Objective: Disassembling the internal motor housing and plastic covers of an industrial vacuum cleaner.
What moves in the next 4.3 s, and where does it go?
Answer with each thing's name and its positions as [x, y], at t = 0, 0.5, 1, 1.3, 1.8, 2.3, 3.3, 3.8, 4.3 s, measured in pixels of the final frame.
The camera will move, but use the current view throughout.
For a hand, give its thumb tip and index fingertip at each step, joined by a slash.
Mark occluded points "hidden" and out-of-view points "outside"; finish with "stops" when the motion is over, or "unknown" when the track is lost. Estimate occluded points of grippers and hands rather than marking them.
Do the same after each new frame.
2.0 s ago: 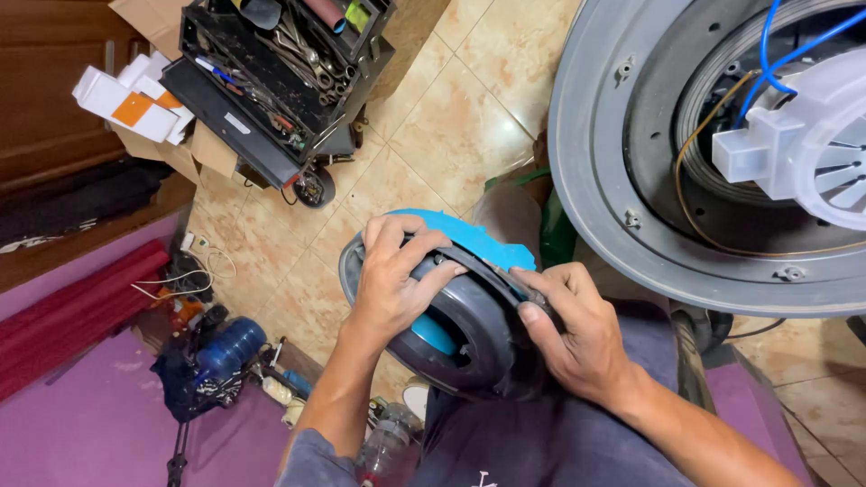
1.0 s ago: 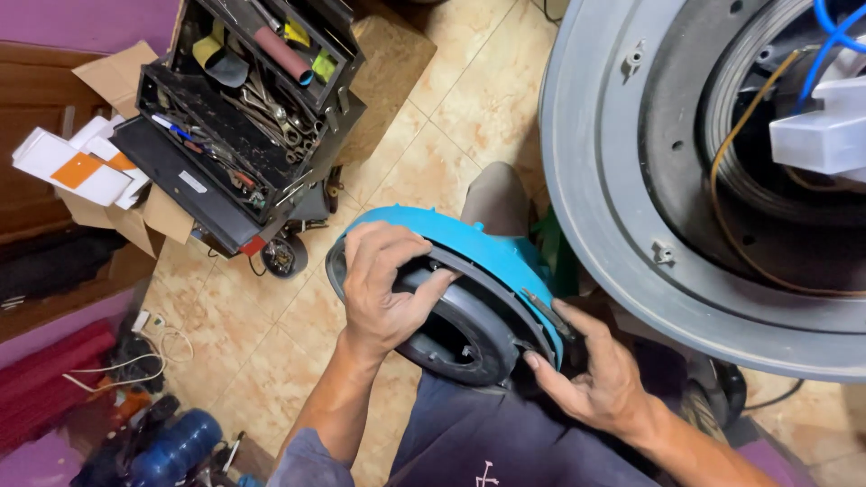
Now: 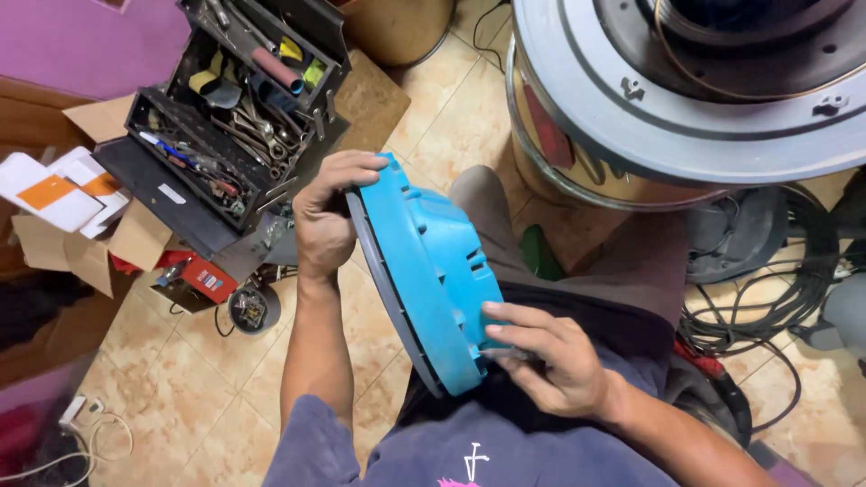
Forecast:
blue and grey plastic motor cover: [426, 277] [442, 221] [443, 241] [443, 253] [460, 234] [459, 223] [457, 207] [460, 209] [466, 210]
clear-handled tester screwdriver: [521, 356] [623, 248] [595, 254] [562, 274] [594, 212] [584, 210] [541, 163] [527, 175] [532, 170]
left hand: [393, 206]/[375, 178] [364, 105]/[365, 87] [372, 140]/[372, 125] [375, 156]/[370, 140] [404, 223]/[361, 198] [462, 256]/[408, 230] [465, 231]/[433, 199] [467, 240]/[451, 208] [459, 228]/[453, 203]
right hand: [505, 354]/[495, 331] [607, 255]/[597, 230] [582, 265]/[570, 240] [552, 307]/[547, 262] [574, 225]/[573, 203] [560, 256]/[579, 196] [532, 181]/[534, 147] [515, 199]/[531, 169] [519, 192]/[536, 163]

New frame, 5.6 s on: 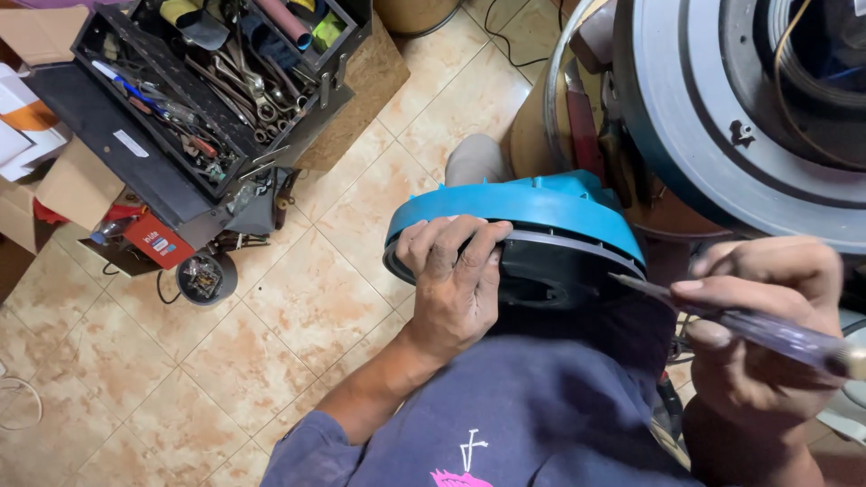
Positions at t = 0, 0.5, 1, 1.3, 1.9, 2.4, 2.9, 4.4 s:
blue and grey plastic motor cover: [521, 241] [514, 234] [515, 229] [517, 230] [497, 237] [489, 242] [488, 242] [514, 234]
clear-handled tester screwdriver: [751, 326] [572, 292] [540, 282] [572, 278] [620, 250] [626, 260] [653, 263] [701, 258]
left hand: [494, 255]/[508, 227] [500, 263]/[518, 232] [506, 265]/[527, 225] [511, 266]/[536, 234] [465, 263]/[488, 232] [447, 278]/[468, 250] [410, 273]/[425, 243] [475, 300]/[485, 282]
right hand: [688, 316]/[696, 276] [577, 303]/[544, 234] [565, 292]/[542, 208] [564, 289]/[551, 231] [575, 248]/[575, 220] [582, 258]/[579, 232] [609, 261]/[604, 235] [664, 253]/[652, 232]

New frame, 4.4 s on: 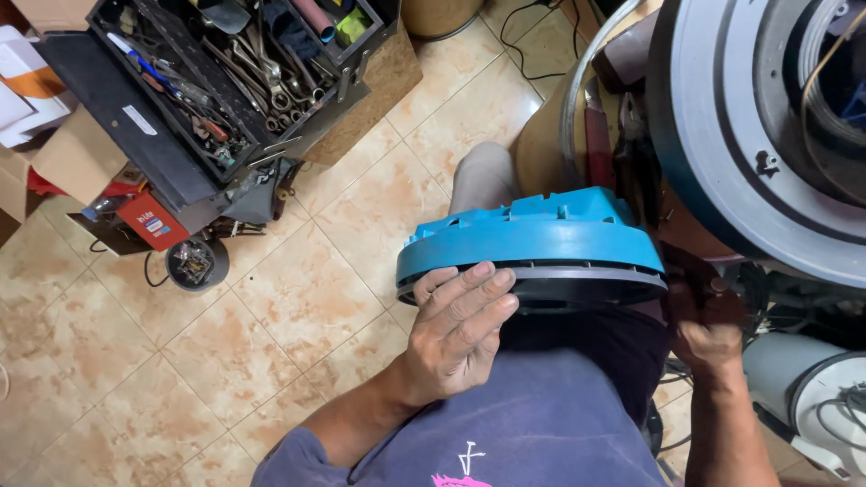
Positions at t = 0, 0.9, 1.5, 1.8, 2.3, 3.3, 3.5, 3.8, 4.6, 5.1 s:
blue and grey plastic motor cover: [533, 252] [530, 257] [467, 231] [461, 235] [448, 204] [439, 230] [440, 229] [463, 233] [479, 234] [474, 231]
clear-handled tester screwdriver: [712, 289] [691, 297] [604, 296] [620, 258] [591, 254] [577, 265] [579, 267] [592, 284] [619, 260] [604, 263]
left hand: [497, 315]/[512, 299] [454, 283]/[436, 268] [343, 198]/[372, 179] [344, 202]/[382, 195] [341, 206]/[376, 197] [328, 196]/[351, 205] [343, 187]/[363, 200] [386, 182]/[397, 195] [379, 187]/[390, 204] [369, 211]/[377, 224]
right hand: [675, 282]/[664, 260] [639, 297]/[657, 257] [557, 316]/[576, 238] [581, 261]/[571, 208] [574, 268]/[575, 215] [542, 289]/[554, 236] [541, 290]/[556, 241] [548, 302]/[567, 257] [589, 282]/[603, 249] [583, 273]/[594, 229]

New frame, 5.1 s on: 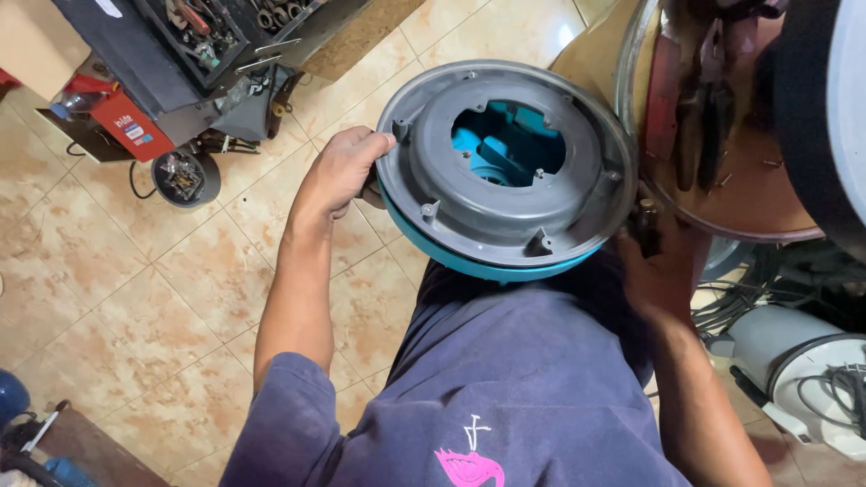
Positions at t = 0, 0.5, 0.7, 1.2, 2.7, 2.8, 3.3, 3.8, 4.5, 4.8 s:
blue and grey plastic motor cover: [505, 172] [500, 146] [497, 136] [514, 141] [485, 168] [482, 168] [480, 167] [553, 183] [498, 181] [495, 190]
clear-handled tester screwdriver: [645, 223] [537, 231] [570, 215] [577, 212] [537, 246] [625, 237] [634, 201] [693, 231] [623, 252] [649, 244]
left hand: [387, 136]/[393, 153] [440, 102]/[405, 102] [475, 44]/[426, 81] [478, 125]/[451, 55] [447, 214]/[459, 54] [423, 223]/[452, 65] [438, 164]/[449, 65] [576, 140]/[557, 121] [416, 127]/[444, 106] [367, 134]/[406, 112]
right hand: [618, 233]/[641, 183] [503, 280]/[531, 167] [524, 268]/[552, 156] [518, 260]/[549, 171] [511, 253]/[498, 239] [568, 231]/[573, 218] [619, 176]/[639, 155] [663, 196]/[695, 166] [593, 244]/[631, 195] [603, 246]/[634, 204]

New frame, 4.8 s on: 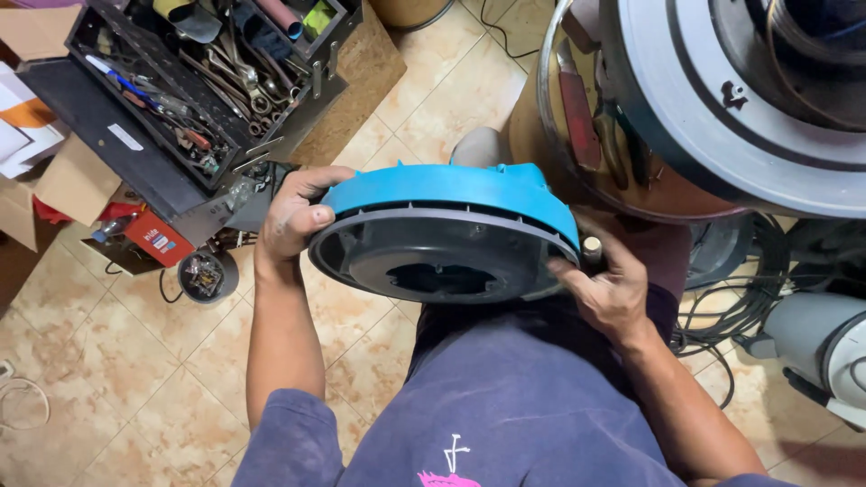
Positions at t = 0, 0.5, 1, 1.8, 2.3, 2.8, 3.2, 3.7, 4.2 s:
blue and grey plastic motor cover: [444, 235] [454, 238] [463, 235] [446, 226] [443, 223] stops
clear-handled tester screwdriver: [591, 253] [603, 267] [609, 249] [563, 225] [557, 217] [576, 234] [586, 230] [573, 235] [536, 234]
left hand: [323, 214]/[358, 188] [326, 226]/[373, 194] [350, 239]/[384, 203] [351, 222]/[375, 187] [386, 219]/[399, 181] [354, 212]/[375, 180] [342, 207]/[369, 181] [353, 212]/[365, 184] [372, 240]/[379, 153]
right hand: [553, 263]/[570, 221] [557, 277]/[580, 222] [574, 258]/[593, 212] [529, 249]/[544, 182] [522, 254]/[536, 176] [549, 260]/[565, 209] [551, 243]/[570, 196] [535, 254]/[553, 197] [501, 264]/[512, 188]

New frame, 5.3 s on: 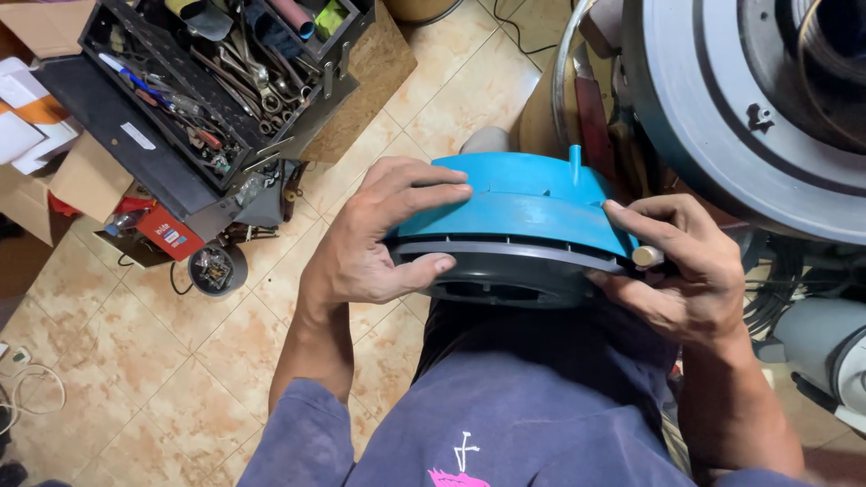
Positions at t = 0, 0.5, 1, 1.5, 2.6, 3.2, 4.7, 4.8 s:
blue and grey plastic motor cover: [511, 230] [501, 231] [474, 229] [478, 232] [489, 223] [506, 232] [504, 246] [504, 246]
clear-handled tester screwdriver: [651, 257] [630, 240] [615, 256] [619, 253] [619, 263] [720, 255] [653, 276] [654, 280]
left hand: [445, 266]/[460, 197] [431, 258]/[442, 189] [388, 252]/[392, 185] [381, 259]/[380, 196] [450, 259]/[440, 185] [483, 276]/[459, 201] [495, 315]/[477, 232] [495, 315]/[477, 231]
right hand: [597, 274]/[617, 205] [572, 285]/[610, 200] [572, 266]/[594, 209] [572, 267]/[593, 201] [571, 278]/[589, 217] [664, 245]/[662, 232] [552, 265]/[575, 257] [552, 265]/[578, 255]

